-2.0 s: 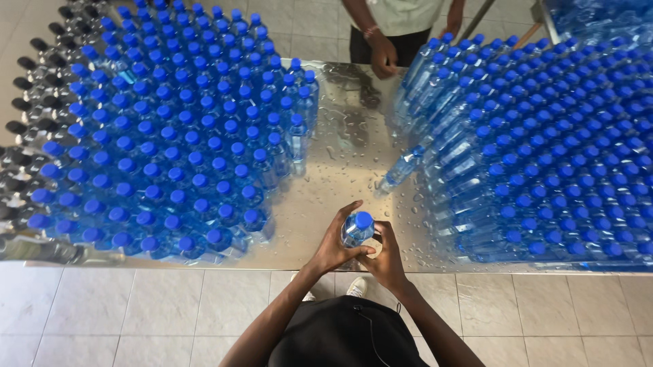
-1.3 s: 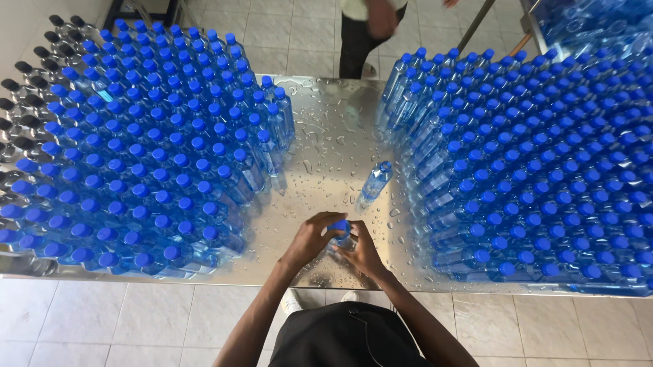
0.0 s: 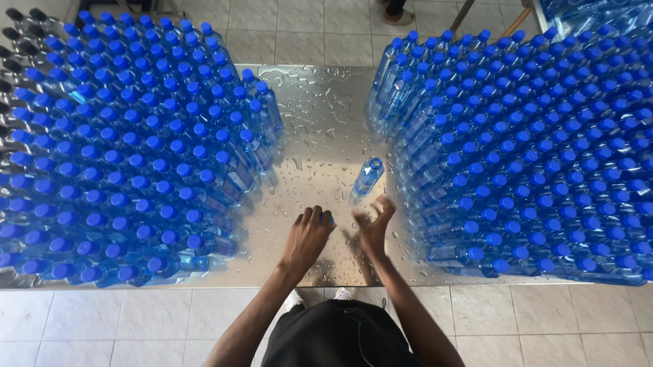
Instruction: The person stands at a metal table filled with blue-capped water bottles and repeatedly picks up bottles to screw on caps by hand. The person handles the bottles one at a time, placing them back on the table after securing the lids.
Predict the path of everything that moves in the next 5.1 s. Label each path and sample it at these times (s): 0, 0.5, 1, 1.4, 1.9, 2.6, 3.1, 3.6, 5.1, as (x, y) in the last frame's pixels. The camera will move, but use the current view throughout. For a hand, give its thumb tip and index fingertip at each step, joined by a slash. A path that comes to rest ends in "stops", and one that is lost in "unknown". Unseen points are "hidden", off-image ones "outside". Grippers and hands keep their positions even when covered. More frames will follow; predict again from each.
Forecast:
blue-capped water bottle: (324, 221) (322, 228) (322, 228) (322, 228) (322, 228) (322, 228) (322, 231) (324, 229) (323, 255)
blue bottle cap: (325, 217) (298, 212) (315, 220) (316, 220) (316, 219) (317, 218) (327, 224) (326, 225) (342, 249)
uncapped water bottle: (367, 177) (376, 188) (367, 240) (365, 240) (364, 240) (366, 241) (360, 193) (359, 187) (359, 187)
left hand: (333, 228)/(328, 219) (306, 216)/(300, 204) (318, 224)/(318, 210) (320, 226)/(320, 213) (320, 226)/(321, 213) (322, 225)/(320, 210) (335, 230)/(334, 218) (325, 222)/(328, 211) (326, 271)/(328, 239)
right hand: (352, 210)/(382, 195) (359, 192)/(381, 174) (352, 254)/(364, 229) (348, 253)/(362, 228) (347, 255)/(363, 230) (347, 251)/(359, 225) (345, 198)/(368, 179) (335, 216)/(331, 206) (335, 250)/(346, 244)

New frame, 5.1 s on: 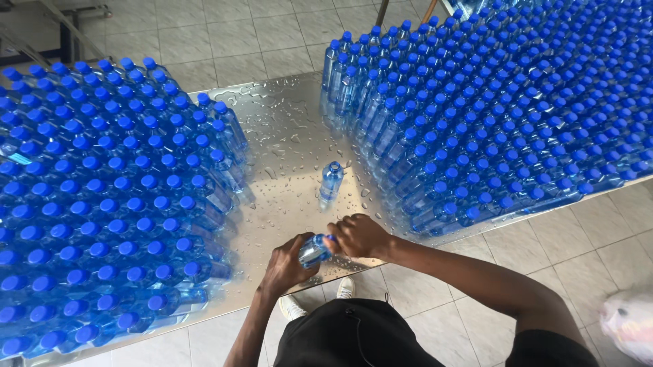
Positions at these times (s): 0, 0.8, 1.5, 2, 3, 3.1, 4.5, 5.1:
blue-capped water bottle: (313, 252) (329, 284) (383, 206) (350, 96) hidden hidden hidden hidden
blue bottle cap: (330, 241) (365, 271) (394, 191) hidden hidden hidden hidden hidden
blue-capped water bottle: (233, 177) (233, 177) (233, 177) (233, 177) (233, 177) (296, 236) (316, 280) (332, 283)
left hand: (320, 267)/(314, 236) (347, 303)/(346, 267) (394, 221)/(372, 196) (287, 290)/(277, 280) (302, 250)/(265, 217) (312, 248)/(287, 215) (322, 303)/(332, 272) (342, 301)/(357, 270)
right hand: (324, 243)/(332, 236) (357, 267)/(364, 265) (385, 198)/(386, 189) (347, 94)/(352, 81) (295, 235)/(292, 209) (299, 236)/(286, 220) (325, 285)/(331, 256) (361, 272)/(368, 263)

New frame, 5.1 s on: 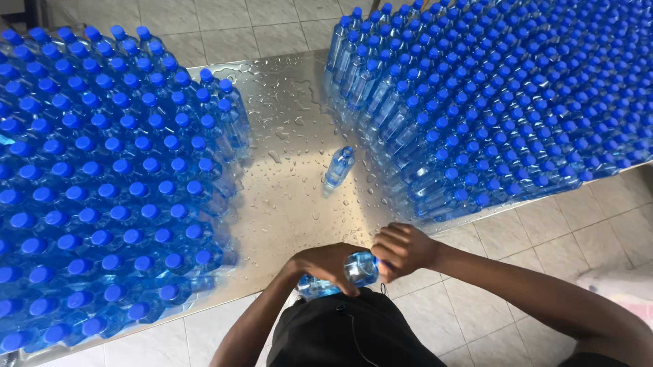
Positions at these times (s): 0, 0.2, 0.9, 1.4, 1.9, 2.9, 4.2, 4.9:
blue-capped water bottle: (345, 274) (354, 234) (360, 134) hidden hidden hidden hidden hidden
blue-capped water bottle: hidden hidden hidden hidden (240, 198) (316, 225) (320, 244) (373, 168)
left hand: (359, 293)/(370, 261) (369, 239)/(374, 223) (373, 232)/(358, 209) (298, 275)/(294, 263) (284, 255)/(268, 241) (326, 237)/(314, 211) (328, 238)/(338, 224) (382, 217)/(358, 191)
right hand: (376, 264)/(382, 254) (389, 211)/(403, 234) (372, 116)/(372, 108) (261, 164)/(246, 141) (238, 206)/(238, 176) (315, 210)/(338, 212) (354, 218)/(369, 242) (380, 153)/(381, 143)

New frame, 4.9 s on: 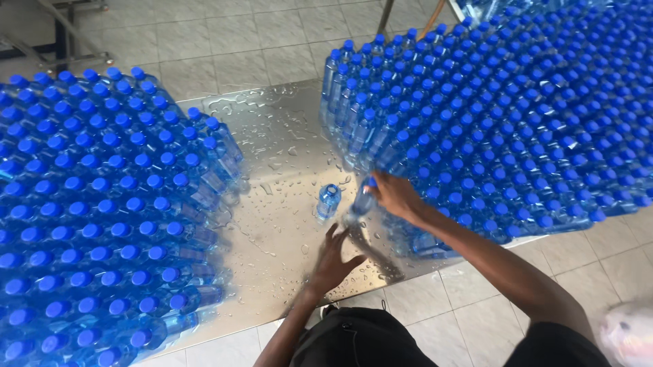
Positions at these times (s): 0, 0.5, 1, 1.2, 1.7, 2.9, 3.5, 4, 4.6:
blue-capped water bottle: (217, 164) (217, 164) (227, 173) (244, 213) (273, 248) (313, 285) (365, 214) hidden hidden
left hand: (366, 257)/(345, 226) (262, 317)/(259, 304) (266, 318)/(262, 306) (266, 288)/(245, 269) (298, 259)/(286, 233) (336, 293)/(334, 268) (373, 245)/(354, 211) (281, 322)/(273, 306) (258, 327)/(256, 315)
right hand: (368, 187)/(370, 175) (282, 150)/(281, 134) (228, 177)/(239, 157) (250, 219)/(259, 193) (282, 249)/(290, 232) (350, 257)/(358, 272) (369, 199)/(377, 192) (353, 168)/(349, 166) (207, 189)/(201, 151)

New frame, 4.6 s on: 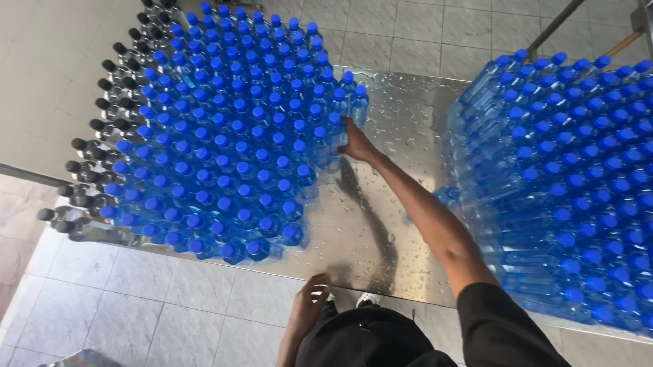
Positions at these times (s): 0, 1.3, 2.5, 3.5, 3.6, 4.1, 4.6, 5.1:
blue-capped water bottle: (335, 140) (387, 248) (387, 258) hidden hidden hidden hidden hidden
blue-capped water bottle: hidden hidden hidden hidden hidden (329, 209) (378, 240) (374, 238)
left hand: (328, 289)/(329, 278) (391, 267)/(392, 232) (400, 269)/(409, 246) (347, 290)/(346, 271) (333, 291)/(332, 272) (338, 267)/(328, 246) (384, 246)/(385, 221) (379, 238)/(381, 215)
right hand: (332, 152)/(338, 117) (397, 238)/(415, 251) (430, 242)/(437, 267) (436, 197)/(435, 188) (368, 200)/(367, 183) (319, 219)/(327, 196) (380, 264)/(402, 232) (358, 250)/(366, 225)

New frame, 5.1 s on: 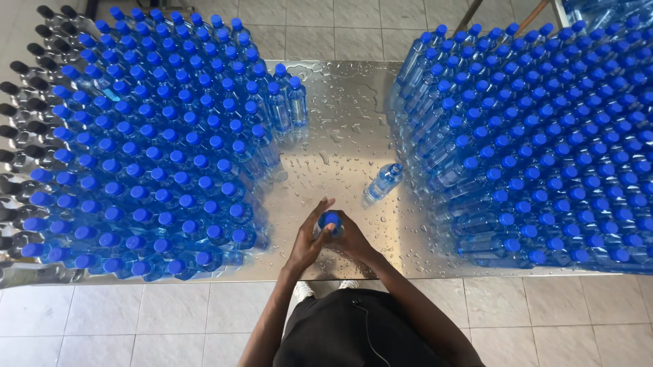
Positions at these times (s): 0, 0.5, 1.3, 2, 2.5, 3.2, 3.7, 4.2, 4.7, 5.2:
blue-capped water bottle: (330, 225) (346, 235) (335, 223) (334, 238) (329, 242) (332, 280) (394, 242) (464, 181) hidden hidden
blue-capped water bottle: (250, 240) (250, 240) (250, 240) (250, 240) (250, 240) (250, 240) (250, 240) (249, 240) (249, 241) (296, 239)
left hand: (331, 224)/(331, 201) (314, 206)/(317, 192) (360, 250)/(331, 204) (348, 249)/(340, 224) (339, 261)/(335, 233) (346, 309)/(356, 278) (406, 254)/(402, 231) (362, 255)/(358, 229) (278, 280)/(273, 275) (322, 253)/(288, 220)
right hand: (317, 239)/(322, 214) (336, 230)/(344, 232) (344, 243)/(342, 203) (354, 212)/(380, 236) (353, 227)/(369, 239) (365, 275)/(370, 267) (421, 235)/(426, 233) (457, 190)/(472, 178) (248, 259)/(257, 223) (322, 248)/(319, 225)

